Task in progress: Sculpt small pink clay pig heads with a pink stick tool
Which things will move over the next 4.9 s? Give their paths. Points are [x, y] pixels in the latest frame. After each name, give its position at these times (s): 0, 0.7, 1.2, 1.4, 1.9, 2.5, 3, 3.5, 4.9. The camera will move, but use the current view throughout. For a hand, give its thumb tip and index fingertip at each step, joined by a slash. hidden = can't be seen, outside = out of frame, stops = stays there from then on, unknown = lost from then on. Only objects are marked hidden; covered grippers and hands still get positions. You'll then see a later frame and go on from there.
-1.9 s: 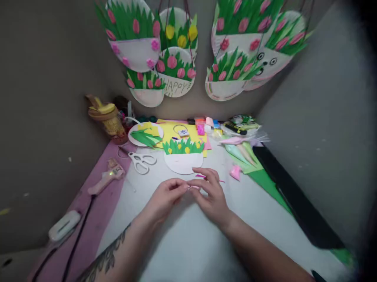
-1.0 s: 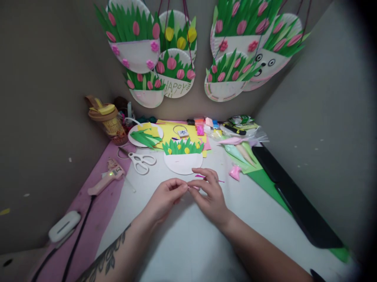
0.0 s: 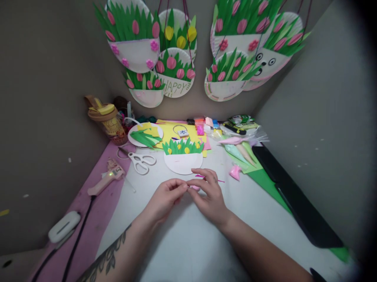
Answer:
left hand: [189, 184]/[188, 191] [189, 183]/[188, 190] [190, 183]/[188, 189] [189, 183]/[188, 190] [189, 183]/[185, 193] [189, 184]/[187, 193] [189, 187]/[186, 182] [196, 191]/[196, 174] [196, 189]/[195, 173]
right hand: [192, 187]/[187, 185] [192, 185]/[188, 186] [193, 185]/[189, 185] [192, 185]/[189, 186] [193, 186]/[185, 183] [192, 185]/[188, 186] [206, 177]/[204, 177] [204, 183]/[202, 183] [201, 182]/[200, 182]

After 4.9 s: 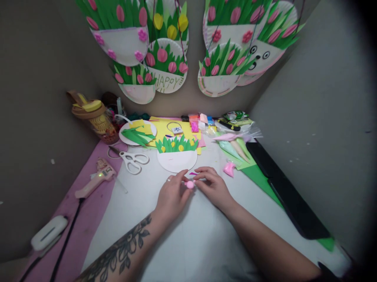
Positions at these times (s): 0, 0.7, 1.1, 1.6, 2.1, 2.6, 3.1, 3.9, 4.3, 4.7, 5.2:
right hand: [195, 181]/[193, 181] [194, 181]/[193, 181] [194, 181]/[192, 181] [195, 181]/[194, 181] [195, 181]/[192, 181] [194, 182]/[193, 184] [198, 180]/[193, 178] [196, 182]/[192, 181] [202, 175]/[199, 173] [204, 172]/[204, 175] [204, 173]/[204, 175]

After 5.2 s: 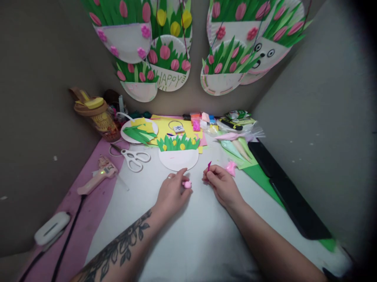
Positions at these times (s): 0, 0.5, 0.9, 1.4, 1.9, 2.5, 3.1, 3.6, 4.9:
pink stick sculpting tool: [208, 172] [209, 171] [211, 174] [209, 179] [207, 179] stops
right hand: [206, 171]/[206, 173] [207, 171]/[209, 171] [202, 176]/[202, 178] [199, 179]/[199, 181] stops

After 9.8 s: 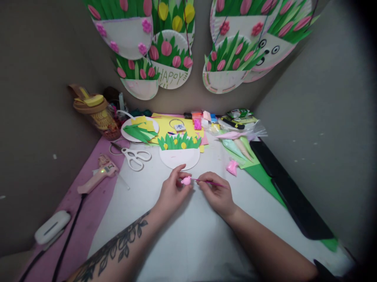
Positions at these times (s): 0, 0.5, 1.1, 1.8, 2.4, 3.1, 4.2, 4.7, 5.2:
pink stick sculpting tool: [209, 183] [210, 182] [213, 180] [213, 180] [217, 180] [216, 180] [209, 183] stops
left hand: [190, 185]/[185, 166] [190, 185]/[185, 166] [190, 185]/[182, 164] [191, 185]/[178, 161] [190, 180]/[177, 159] [190, 177]/[177, 160] [193, 182]/[179, 161] stops
right hand: [201, 181]/[199, 184] [202, 182]/[200, 184] [205, 177]/[204, 179] [204, 178]/[204, 181] [207, 178]/[207, 179] [207, 179]/[206, 180] [201, 182]/[200, 184] stops

